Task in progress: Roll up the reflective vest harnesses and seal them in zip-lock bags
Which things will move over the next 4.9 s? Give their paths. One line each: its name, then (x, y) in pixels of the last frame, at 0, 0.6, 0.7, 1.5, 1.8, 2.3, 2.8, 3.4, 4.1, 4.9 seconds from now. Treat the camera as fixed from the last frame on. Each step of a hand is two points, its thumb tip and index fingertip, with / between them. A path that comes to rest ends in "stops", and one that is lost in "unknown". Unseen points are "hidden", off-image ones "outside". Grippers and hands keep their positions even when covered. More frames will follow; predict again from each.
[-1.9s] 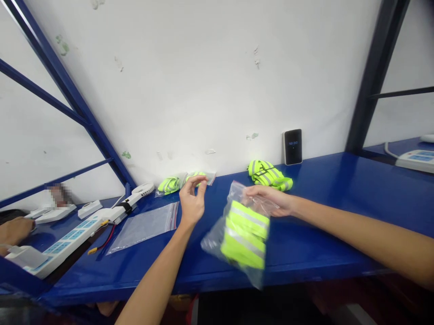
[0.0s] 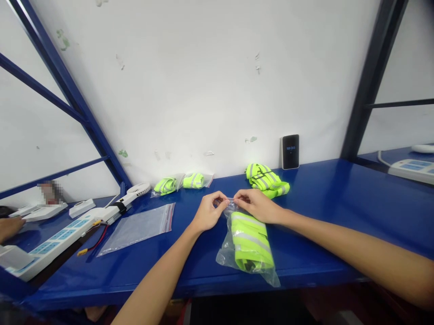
zip-lock bag with rolled neon harness: (250, 241) (250, 243) (249, 241) (235, 236) (233, 235) (225, 233) (221, 184) (220, 178) stops
neon reflective harness with black buckle: (270, 183) (270, 183) (270, 183) (270, 183) (270, 183) (270, 183) (270, 183) (270, 183) (231, 223) (248, 237)
empty clear zip-lock bag: (139, 227) (139, 227) (139, 227) (139, 227) (139, 227) (139, 227) (150, 228) (146, 220) (169, 224) (167, 226)
left hand: (230, 201)/(229, 204) (234, 203)/(233, 207) (234, 204)/(232, 209) (217, 200)/(213, 206) (215, 199)/(212, 206) (180, 202)/(183, 196) (188, 211)/(190, 203) (166, 199)/(170, 193) (200, 202)/(207, 202) (223, 205)/(229, 189)
right hand: (235, 200)/(234, 205) (236, 204)/(236, 207) (238, 206)/(239, 208) (243, 200)/(254, 206) (240, 203)/(255, 208) (248, 228)/(222, 220) (231, 189)/(226, 179) (266, 160)/(270, 160) (247, 229)/(225, 200) (241, 192)/(237, 194)

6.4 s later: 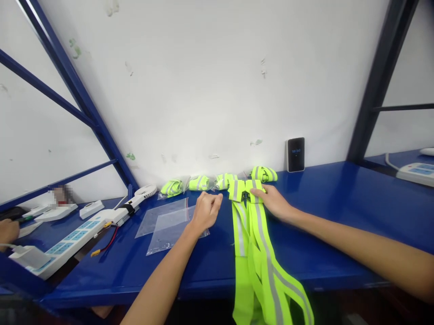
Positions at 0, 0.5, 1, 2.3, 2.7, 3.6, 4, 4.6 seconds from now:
neon reflective harness with black buckle: (256, 239) (255, 251) (253, 247) (260, 254) (262, 251) (260, 253) (258, 254) (256, 255)
left hand: (222, 197)/(221, 209) (232, 206)/(234, 197) (237, 193)/(241, 194) (241, 193)/(241, 199) (245, 195)/(243, 193) (248, 202)/(244, 191) (246, 201)/(244, 192) (245, 201)/(240, 192)
right hand: (250, 190)/(246, 191) (247, 201)/(239, 198) (246, 203)/(243, 199) (249, 196)/(242, 198) (249, 198)/(245, 203) (253, 199)/(252, 206) (250, 201)/(248, 206) (247, 198)/(244, 204)

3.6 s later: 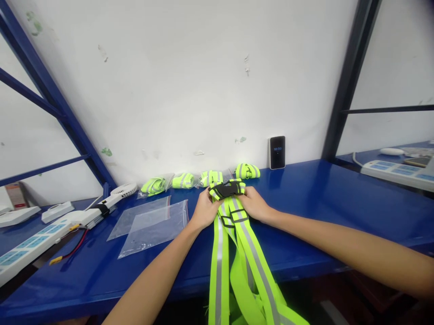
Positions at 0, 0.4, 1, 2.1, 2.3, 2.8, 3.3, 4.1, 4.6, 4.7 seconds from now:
neon reflective harness with black buckle: (239, 248) (237, 250) (235, 250) (239, 249) (239, 250) (240, 249) (241, 252) (247, 251) (249, 243) (247, 245)
left hand: (229, 198)/(226, 187) (228, 197)/(225, 188) (226, 197)/(222, 188) (224, 194)/(220, 183) (223, 194)/(220, 183) (222, 193)/(218, 182) (222, 194)/(219, 183) (221, 198)/(225, 188) (227, 201)/(218, 180) (227, 200)/(220, 183)
right hand: (234, 195)/(233, 202) (231, 196)/(229, 201) (228, 193)/(225, 200) (226, 199)/(226, 193) (230, 192)/(228, 188) (230, 204)/(225, 186) (230, 202)/(227, 185) (234, 190)/(227, 182) (232, 190)/(231, 173) (232, 191)/(231, 174)

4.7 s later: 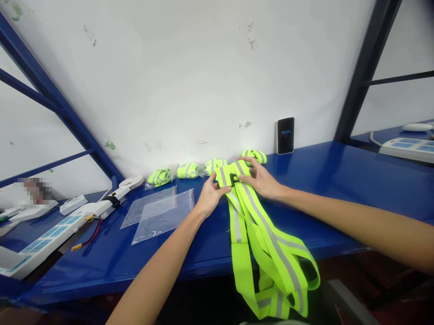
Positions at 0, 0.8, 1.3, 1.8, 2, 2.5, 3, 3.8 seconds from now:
left hand: (234, 187)/(226, 170) (233, 185)/(226, 171) (237, 192)/(230, 172) (220, 172)/(230, 172) (226, 177)/(226, 170) (226, 178)/(222, 169) (231, 185)/(224, 169) (236, 189)/(226, 169)
right hand: (239, 178)/(237, 160) (240, 182)/(236, 166) (239, 182)/(234, 161) (241, 182)/(234, 170) (241, 183)/(233, 172) (238, 183)/(234, 164) (237, 189)/(232, 164) (237, 186)/(232, 179)

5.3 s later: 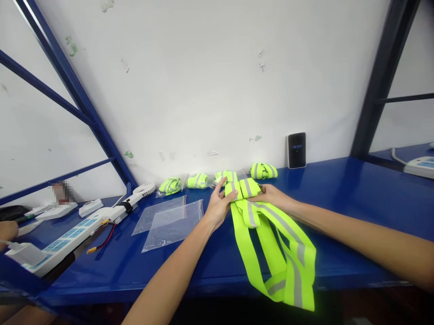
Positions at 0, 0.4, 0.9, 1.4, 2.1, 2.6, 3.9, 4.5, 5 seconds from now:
neon reflective harness with black buckle: (261, 226) (259, 224) (242, 200) (244, 203) (243, 201) (239, 202) (247, 207) (249, 211) (250, 206)
left hand: (237, 191)/(228, 178) (243, 196)/(242, 189) (220, 181)/(216, 175) (230, 184)/(224, 178) (234, 186)/(226, 179) (227, 186)/(219, 179) (232, 185)/(234, 181) (234, 186)/(232, 178) (232, 184)/(238, 178)
right hand: (246, 201)/(243, 195) (245, 204)/(241, 190) (249, 191)/(252, 194) (242, 200)/(246, 207) (241, 199)/(238, 201) (245, 198)/(243, 187) (242, 201)/(264, 209) (244, 198)/(263, 209) (245, 196)/(267, 205)

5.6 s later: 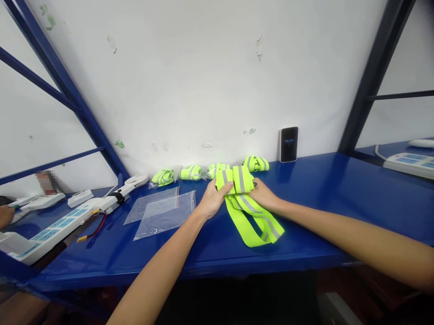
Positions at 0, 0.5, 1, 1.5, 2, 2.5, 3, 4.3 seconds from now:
neon reflective harness with black buckle: (244, 197) (232, 193) (238, 197) (245, 201) (246, 202) (239, 204) (241, 213) (239, 197)
left hand: (232, 183)/(232, 174) (219, 175)/(215, 166) (223, 175)/(227, 171) (230, 182)/(234, 175) (234, 186)/(234, 177) (227, 180)/(229, 175) (233, 189)/(236, 184) (230, 184)/(223, 169)
right hand: (237, 190)/(242, 196) (236, 187)/(237, 184) (235, 188)/(231, 179) (239, 191)/(232, 181) (239, 188)/(232, 180) (235, 187)/(228, 179) (233, 201)/(229, 181) (240, 182)/(237, 177)

